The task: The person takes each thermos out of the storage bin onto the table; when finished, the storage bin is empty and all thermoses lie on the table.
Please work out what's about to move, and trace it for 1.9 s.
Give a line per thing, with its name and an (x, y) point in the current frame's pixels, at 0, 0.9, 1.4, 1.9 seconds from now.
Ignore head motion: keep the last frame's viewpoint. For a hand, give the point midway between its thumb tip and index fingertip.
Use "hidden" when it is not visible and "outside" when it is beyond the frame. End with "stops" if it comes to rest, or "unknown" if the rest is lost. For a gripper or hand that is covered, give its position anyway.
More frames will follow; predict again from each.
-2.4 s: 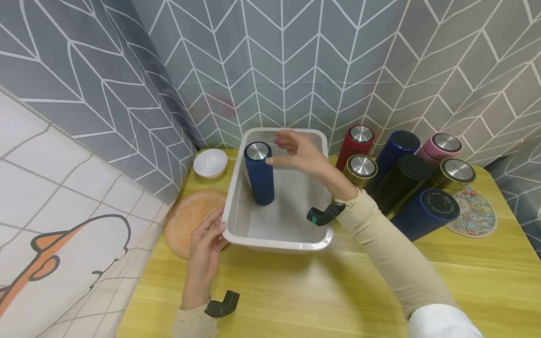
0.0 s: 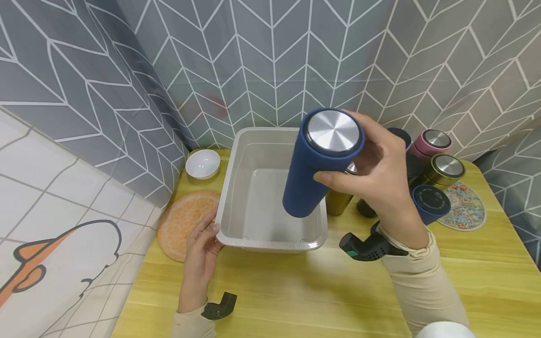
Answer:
blue thermos with silver lid: (317, 163) (357, 202) (350, 209) (351, 210)
right hand: (321, 147) (365, 183) (356, 200) (357, 200)

